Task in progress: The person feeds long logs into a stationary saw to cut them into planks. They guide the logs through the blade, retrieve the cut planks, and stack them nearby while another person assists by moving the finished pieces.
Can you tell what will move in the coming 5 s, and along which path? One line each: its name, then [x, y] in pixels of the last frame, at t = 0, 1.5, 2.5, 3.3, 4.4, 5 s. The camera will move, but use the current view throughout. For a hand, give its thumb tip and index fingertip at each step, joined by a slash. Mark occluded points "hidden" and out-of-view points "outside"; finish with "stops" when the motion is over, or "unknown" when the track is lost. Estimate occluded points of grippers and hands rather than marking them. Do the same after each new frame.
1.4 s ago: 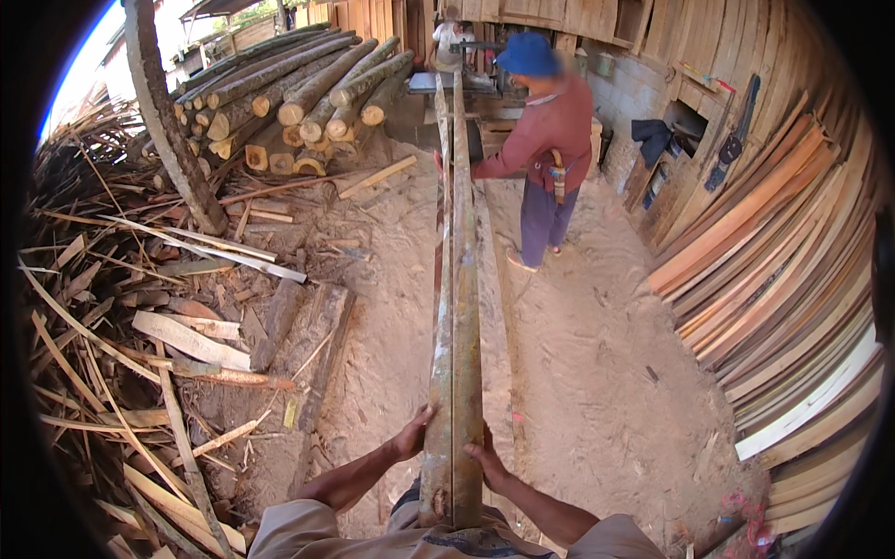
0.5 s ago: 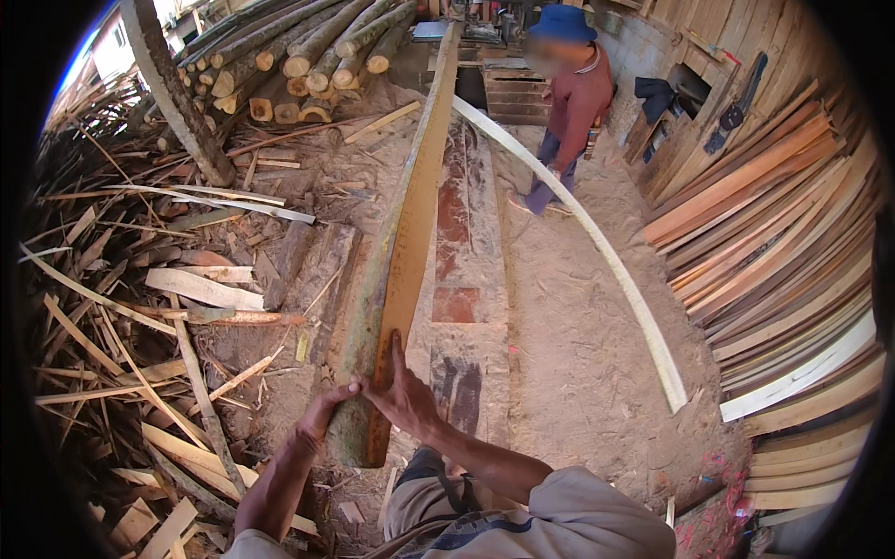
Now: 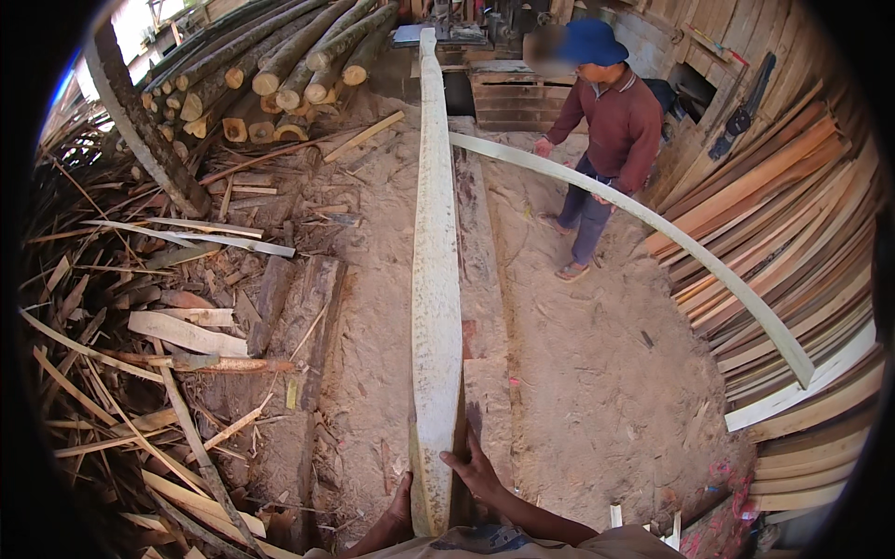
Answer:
long sawn timber with bark edge: [436, 252] [422, 37] [438, 12] [438, 12] [437, 40] [436, 47]
left hand: [407, 472]/[438, 474] [409, 73]/[416, 89] [424, 87]/[421, 95] [418, 117]/[414, 126] [427, 58]/[421, 65] [426, 76]/[420, 80]
right hand: [442, 453]/[467, 420] [486, 130]/[487, 135] [470, 86]/[471, 90] [466, 114]/[468, 119] [441, 57]/[445, 64] [439, 75]/[442, 80]

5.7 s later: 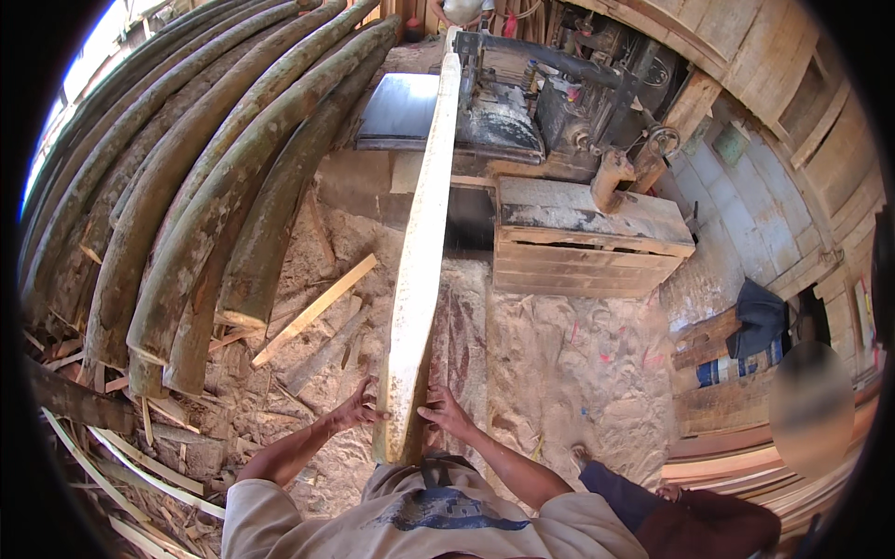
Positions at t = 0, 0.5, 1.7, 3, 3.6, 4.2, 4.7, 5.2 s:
long sawn timber with bark edge: [425, 235] [417, 287] [406, 493] outside outside [396, 357] [394, 204] [394, 204]
left hand: [387, 417]/[376, 380] [377, 490]/[366, 449] outside outside outside outside/[367, 545] [328, 423]/[327, 423] [381, 335]/[376, 338]
right hand: [420, 409]/[430, 388] [411, 485]/[421, 460] outside outside outside [453, 546]/[459, 533] [519, 435]/[523, 435] [474, 189]/[479, 188]

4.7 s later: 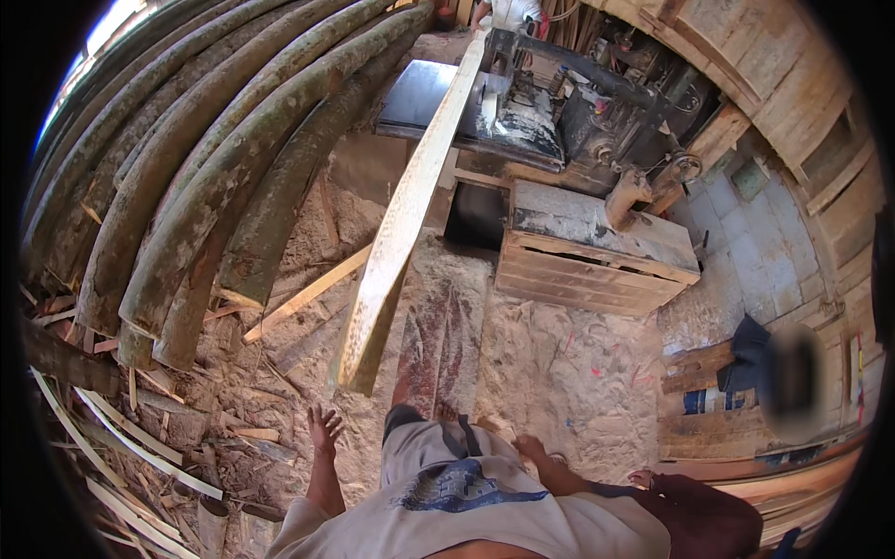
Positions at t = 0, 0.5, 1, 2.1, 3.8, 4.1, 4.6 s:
long sawn timber with bark edge: [415, 196] [415, 196] [415, 196] [415, 196] [465, 281] [451, 353] [432, 474]
long thin bark slab: hidden hidden hidden hidden [447, 282] [431, 359] [409, 487]
short pale wood offcut: [489, 109] [489, 109] [492, 137] [292, 310] stops
left hand: [317, 407]/[315, 406] [382, 326]/[376, 328] [427, 386]/[419, 387] [441, 185]/[429, 185] [413, 457]/[399, 417] [398, 524]/[384, 483] outside
right hand: [503, 443]/[506, 443] [497, 192]/[502, 192] [480, 157]/[493, 151] [509, 186]/[511, 189] [432, 458]/[448, 432] [417, 522]/[436, 493] outside

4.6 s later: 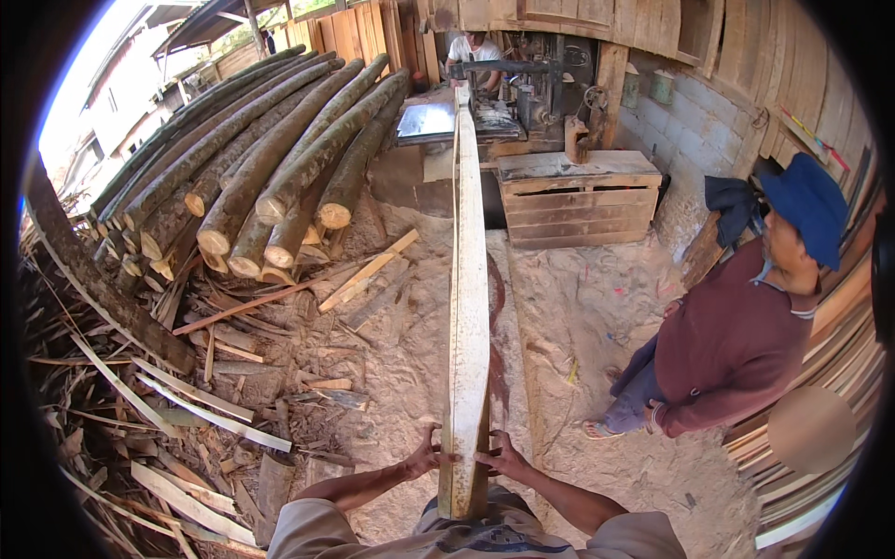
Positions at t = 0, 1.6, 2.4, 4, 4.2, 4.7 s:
long sawn timber with bark edge: [470, 279] outside [465, 398] hidden hidden hidden
long thin bark slab: [453, 279] outside [430, 479] hidden hidden hidden

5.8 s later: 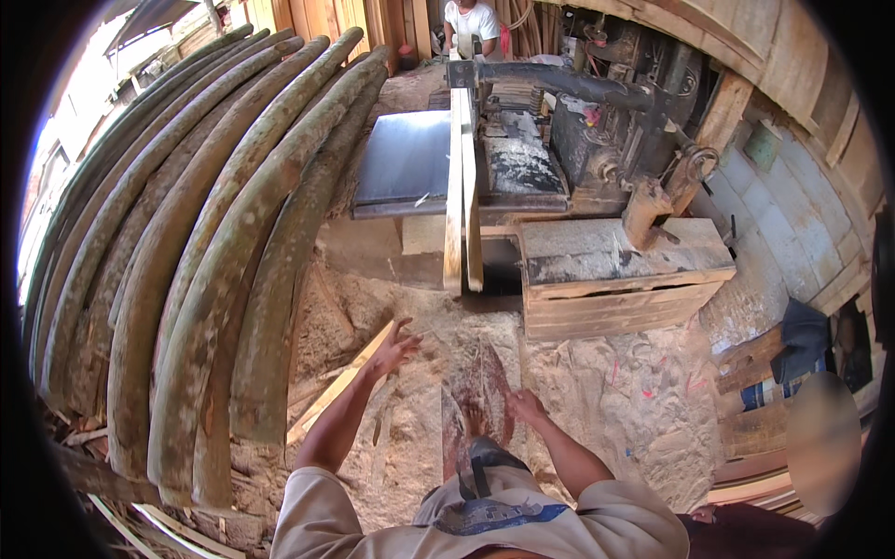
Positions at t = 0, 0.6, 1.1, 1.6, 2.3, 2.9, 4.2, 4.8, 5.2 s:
long sawn timber with bark edge: [463, 168] [461, 219] [469, 343] [465, 534] outside hidden hidden [668, 523] [668, 523]
left hand: [420, 336]/[409, 322] [445, 355]/[431, 338] [441, 481]/[426, 449] outside/[424, 557] outside unknown
right hand: [506, 398]/[509, 400] [473, 392]/[486, 376] [480, 513]/[495, 483] outside outside unknown

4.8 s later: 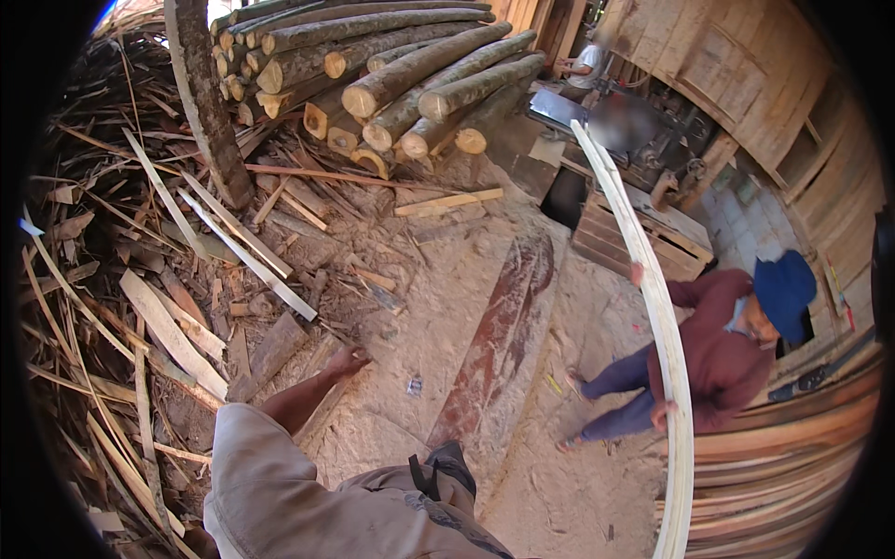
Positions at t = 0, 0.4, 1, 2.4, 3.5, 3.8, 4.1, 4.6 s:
long mottled round log: [484, 82] [484, 82] [471, 85] [554, 114] [582, 97] [593, 87] stops
dark stick-like tool: hidden hidden hidden hidden [670, 216] [671, 218] [667, 219] [614, 140]
left hand: [371, 361]/[363, 351] [411, 303]/[406, 303] [417, 118]/[421, 133] [482, 195]/[493, 198] [528, 112]/[523, 120] [559, 116]/[542, 119] [556, 173]/[543, 179] [527, 194]/[520, 203]
right hand: [460, 486]/[461, 483] [563, 306]/[569, 309] [467, 120]/[445, 130] [531, 174]/[529, 193] [671, 220]/[676, 218] [672, 230]/[675, 219] [661, 231]/[669, 225] [607, 149]/[614, 149]

